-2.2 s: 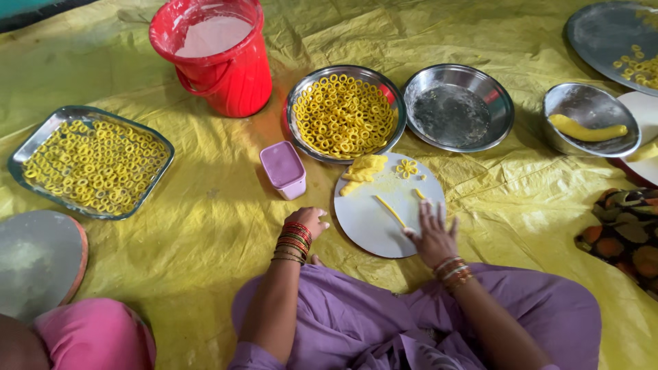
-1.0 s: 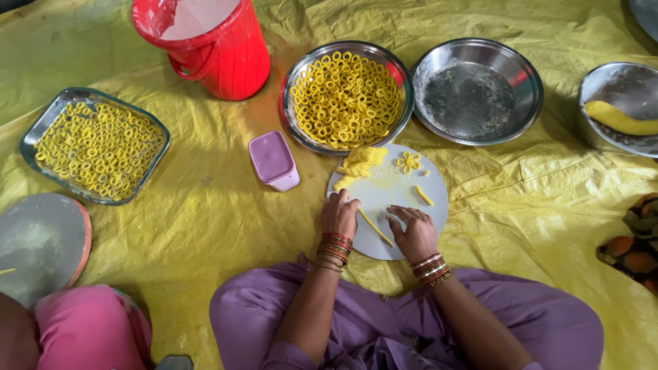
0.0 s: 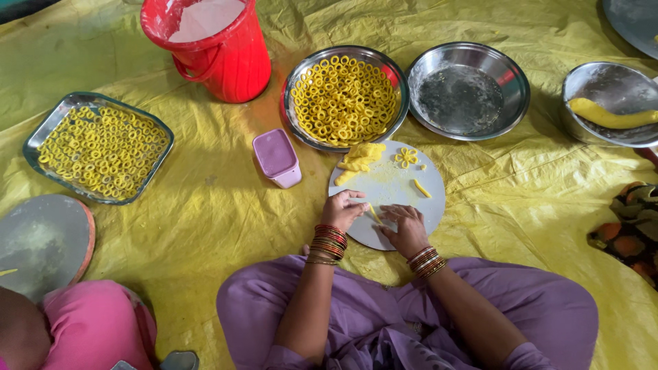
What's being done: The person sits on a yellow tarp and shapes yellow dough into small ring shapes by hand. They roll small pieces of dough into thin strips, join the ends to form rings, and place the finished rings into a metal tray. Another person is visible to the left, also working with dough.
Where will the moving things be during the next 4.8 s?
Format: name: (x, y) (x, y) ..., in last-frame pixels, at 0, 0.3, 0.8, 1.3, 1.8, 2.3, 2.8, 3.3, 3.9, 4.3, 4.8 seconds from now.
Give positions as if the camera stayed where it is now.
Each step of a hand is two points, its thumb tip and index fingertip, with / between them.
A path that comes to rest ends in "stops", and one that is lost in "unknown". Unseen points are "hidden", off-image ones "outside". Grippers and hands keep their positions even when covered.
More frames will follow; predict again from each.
long thin yellow dough strip: (374, 215) (365, 219) (364, 207) (373, 201) (369, 207) (364, 215) (365, 222) (367, 227) (323, 240) (245, 230) (195, 225)
thicker yellow dough strip: (422, 188) (422, 188) (422, 188) (422, 188) (422, 188) (422, 188) (422, 188) (422, 188) (422, 188) (386, 189) (227, 192)
left hand: (368, 205)/(366, 197) (358, 207)/(358, 202) (359, 199)/(359, 189) (368, 198)/(370, 181) (366, 209)/(367, 184) (353, 196)/(351, 186) (355, 209)/(355, 195) (358, 221)/(363, 207) (319, 233)/(324, 220) (226, 206)/(228, 199) (186, 216)/(187, 207)
right hand: (378, 228)/(381, 213) (370, 233)/(372, 213) (365, 223)/(364, 215) (379, 207)/(373, 203) (380, 211)/(373, 209) (377, 217)/(375, 205) (409, 204)/(408, 193) (380, 218)/(370, 210) (328, 243)/(328, 235) (235, 190)/(241, 181) (231, 198)/(239, 189)

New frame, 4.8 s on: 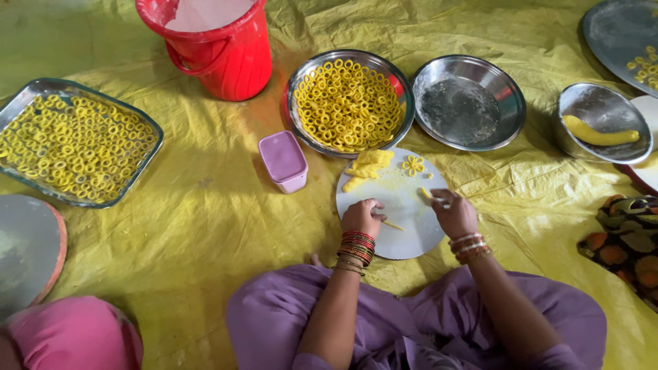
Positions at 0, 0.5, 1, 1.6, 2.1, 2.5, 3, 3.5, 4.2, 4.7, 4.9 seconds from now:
long thin yellow dough strip: (392, 225) (424, 212) (456, 200) (446, 188) (458, 191) hidden hidden hidden hidden hidden hidden
thicker yellow dough strip: (426, 193) hidden hidden hidden (485, 176) (485, 176) (477, 179) (473, 194) (462, 181) (454, 172) hidden
left hand: (385, 216)/(381, 208) (421, 205)/(426, 204) (449, 198)/(449, 196) (442, 185)/(441, 182) (460, 190)/(458, 185) (455, 179)/(451, 182) (449, 177)/(444, 178) (443, 180)/(439, 181) (418, 170)/(416, 169) (411, 167)/(409, 166) (413, 164)/(411, 162)
right hand: (430, 199)/(432, 190) (429, 205)/(452, 175) (460, 204)/(482, 176) (466, 199)/(468, 180) (467, 200)/(463, 184) (485, 175)/(483, 171) (477, 193)/(473, 183) (472, 202)/(467, 194) (430, 196)/(456, 166) (428, 185)/(456, 157) (417, 212)/(434, 179)

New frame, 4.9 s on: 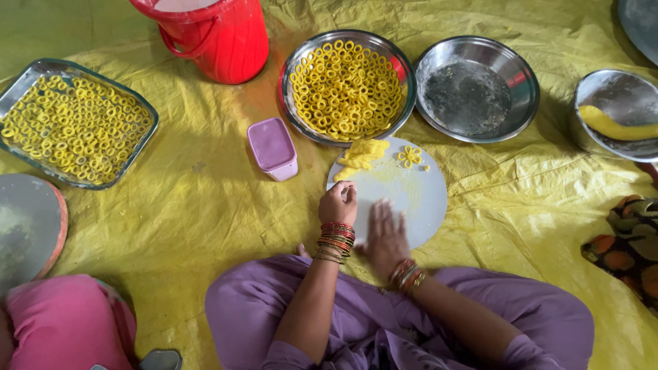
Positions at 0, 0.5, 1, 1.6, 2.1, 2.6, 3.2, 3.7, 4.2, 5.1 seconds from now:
thicker yellow dough strip: hidden hidden hidden (380, 196) (383, 198) (382, 193) (377, 201) (365, 221) hidden hidden
left hand: (354, 187)/(353, 184) (353, 185)/(351, 181) (358, 177)/(356, 176) (348, 178)/(347, 178) (347, 183)/(346, 183) (346, 182)/(344, 181) (347, 185)/(345, 182) (341, 181)/(336, 177) (328, 179)/(323, 174) (329, 174)/(325, 169)
right hand: (357, 238)/(379, 203) (350, 242)/(369, 201) (361, 220)/(379, 185) (363, 211)/(397, 182) (370, 205)/(403, 179) (368, 226)/(396, 196) (363, 236)/(387, 202) (337, 273)/(350, 228) (332, 232)/(345, 194) (330, 231)/(338, 194)

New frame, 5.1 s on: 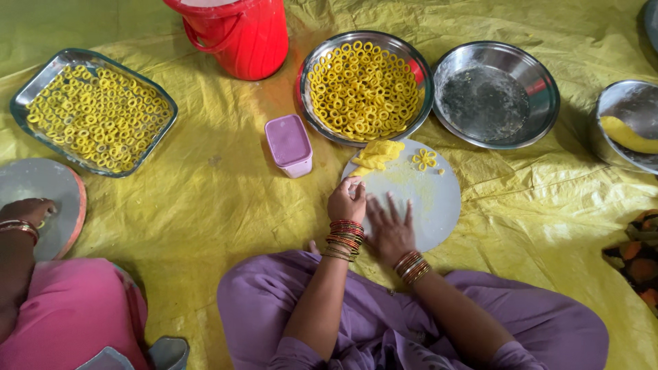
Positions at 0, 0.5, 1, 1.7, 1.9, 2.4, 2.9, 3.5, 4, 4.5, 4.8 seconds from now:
thicker yellow dough strip: hidden (395, 194) (398, 195) (402, 195) (400, 206) (390, 210) (406, 203) (409, 199) (378, 214) hidden hidden
left hand: (363, 182)/(358, 177) (365, 180)/(361, 175) (371, 178)/(367, 173) (368, 181)/(364, 177) (362, 186)/(359, 182) (353, 198)/(349, 195) (363, 194)/(360, 190) (369, 191)/(365, 187) (332, 181)/(321, 169) (328, 170)/(317, 157) (335, 159)/(325, 146)
right hand: (360, 239)/(369, 203) (378, 211)/(402, 180) (372, 224)/(385, 188) (400, 202)/(422, 176) (409, 205)/(436, 183) (371, 236)/(404, 208) (386, 222)/(422, 195) (390, 223)/(423, 195) (393, 210)/(428, 180) (341, 220)/(354, 182) (349, 206)/(362, 168)

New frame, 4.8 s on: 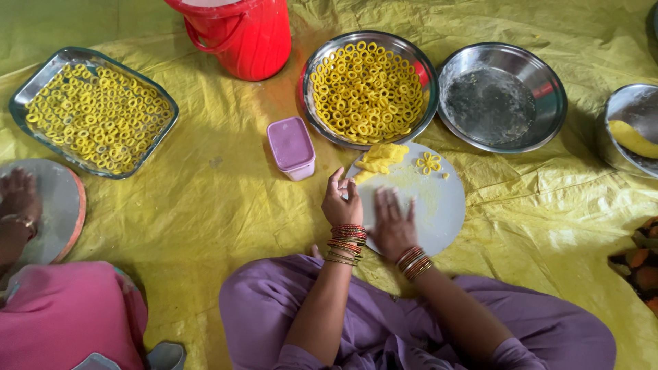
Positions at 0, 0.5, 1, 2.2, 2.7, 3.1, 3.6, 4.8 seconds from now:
thicker yellow dough strip: hidden hidden hidden (378, 211) hidden hidden hidden (412, 233)
left hand: (351, 181)/(341, 168) (358, 178)/(349, 165) (361, 179)/(354, 167) (346, 197)/(339, 185) (353, 194)/(347, 182) (362, 190)/(356, 180) (368, 185)/(362, 175) (398, 210)/(396, 206)
right hand: (364, 229)/(378, 190) (367, 237)/(372, 197) (368, 236)/(376, 197) (360, 255)/(377, 216) (371, 236)/(391, 200) (379, 222)/(399, 190) (384, 221)/(404, 187) (425, 240)/(428, 226)

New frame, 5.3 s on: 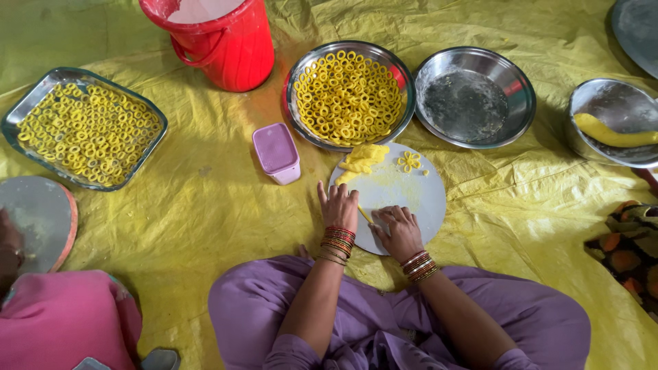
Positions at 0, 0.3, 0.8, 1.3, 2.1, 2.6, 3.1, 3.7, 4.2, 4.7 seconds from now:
thicker yellow dough strip: (367, 217) (361, 229) (362, 233) (364, 233) (367, 209) (372, 213) (375, 213) (373, 218) (375, 225) (373, 228)
left hand: (352, 195)/(353, 195) (345, 205)/(345, 203) (343, 210)/(344, 212) (360, 219)/(357, 218) (363, 198)/(364, 190) (371, 206)/(371, 197) (371, 210)/(374, 200) (366, 221)/(371, 203) (364, 231)/(363, 203) (365, 234)/(362, 209)
right hand: (373, 227)/(377, 212) (375, 238)/(377, 223) (375, 238)/(379, 223) (366, 244)/(370, 227) (373, 225)/(370, 216) (383, 219)/(377, 219) (385, 218)/(380, 218) (379, 224)/(377, 221) stops

